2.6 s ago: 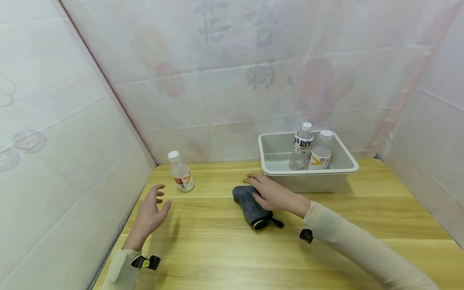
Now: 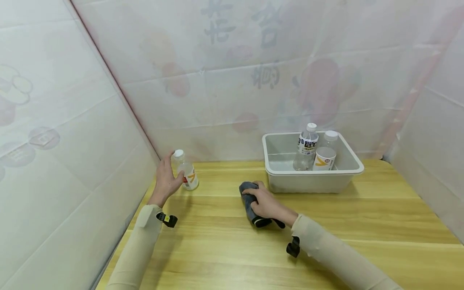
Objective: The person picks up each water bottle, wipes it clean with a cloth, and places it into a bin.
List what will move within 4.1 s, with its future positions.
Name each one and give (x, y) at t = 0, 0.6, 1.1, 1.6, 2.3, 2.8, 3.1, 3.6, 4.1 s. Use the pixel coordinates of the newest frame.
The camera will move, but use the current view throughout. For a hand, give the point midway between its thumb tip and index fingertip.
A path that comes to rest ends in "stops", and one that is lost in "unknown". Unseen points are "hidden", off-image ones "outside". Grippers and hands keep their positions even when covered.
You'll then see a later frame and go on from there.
small clear bottle with white cap and orange-white label: (186, 172) (187, 171) (188, 171) (197, 175) (212, 185) (219, 189) (223, 191) stops
folded dark gray cloth: (254, 205) (255, 199) (256, 196) (253, 193) (247, 189) (246, 186) (243, 185) (239, 184) (238, 185)
left hand: (183, 161) (188, 161) (191, 161) (201, 165) (216, 176) (224, 180) (228, 182) stops
right hand: (255, 198) (256, 192) (257, 189) (256, 186) (251, 183) (249, 179) (247, 177) (242, 175) (240, 174)

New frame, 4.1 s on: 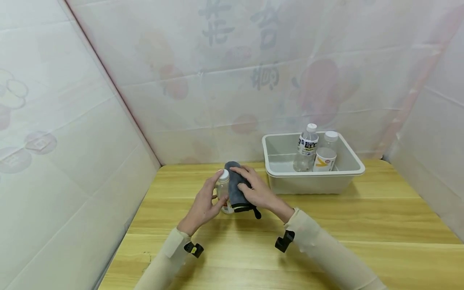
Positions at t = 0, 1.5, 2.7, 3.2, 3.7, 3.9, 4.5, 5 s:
folded dark gray cloth: (239, 187) (240, 189) (242, 195) (243, 198) (244, 202) (245, 203) (245, 207) (246, 208)
right hand: (240, 176) (238, 182) (241, 189) (242, 192) (243, 195) (243, 197) (243, 200) (243, 202)

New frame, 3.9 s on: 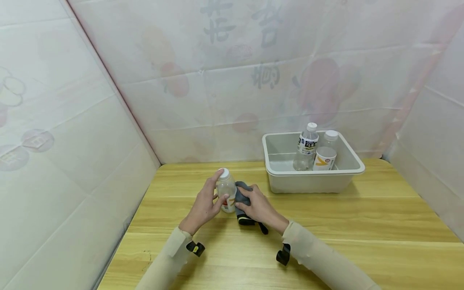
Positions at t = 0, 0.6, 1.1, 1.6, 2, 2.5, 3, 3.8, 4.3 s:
folded dark gray cloth: (245, 202) (245, 205) (247, 206) (249, 200) (254, 190) (251, 188) (248, 187) stops
right hand: (244, 196) (244, 199) (244, 200) (249, 192) (253, 182) (248, 180) (245, 179) stops

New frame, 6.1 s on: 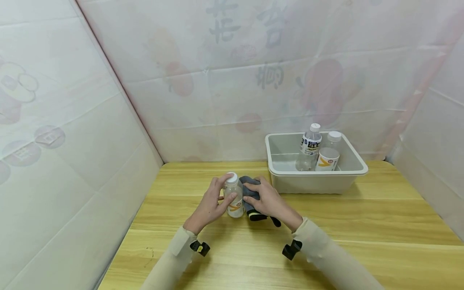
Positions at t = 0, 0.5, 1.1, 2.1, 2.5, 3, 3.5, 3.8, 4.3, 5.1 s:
folded dark gray cloth: (253, 197) (253, 199) (254, 202) (254, 208) (257, 202) (257, 192) (257, 189) (255, 190) (253, 191) (252, 194)
right hand: (250, 191) (251, 192) (251, 194) (251, 201) (254, 195) (254, 186) stops

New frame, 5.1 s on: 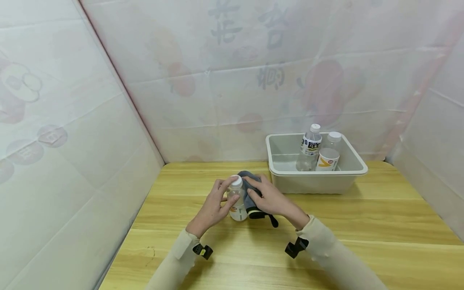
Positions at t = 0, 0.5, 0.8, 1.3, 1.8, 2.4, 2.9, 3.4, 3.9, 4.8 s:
folded dark gray cloth: (253, 194) (253, 197) (253, 198) (254, 203) (254, 204) (254, 206) (255, 209) (255, 210) (256, 212) (260, 205)
right hand: (252, 183) (254, 187) (255, 188) (255, 193) (256, 195) (256, 196) (256, 199) (256, 201) (256, 202) (259, 196)

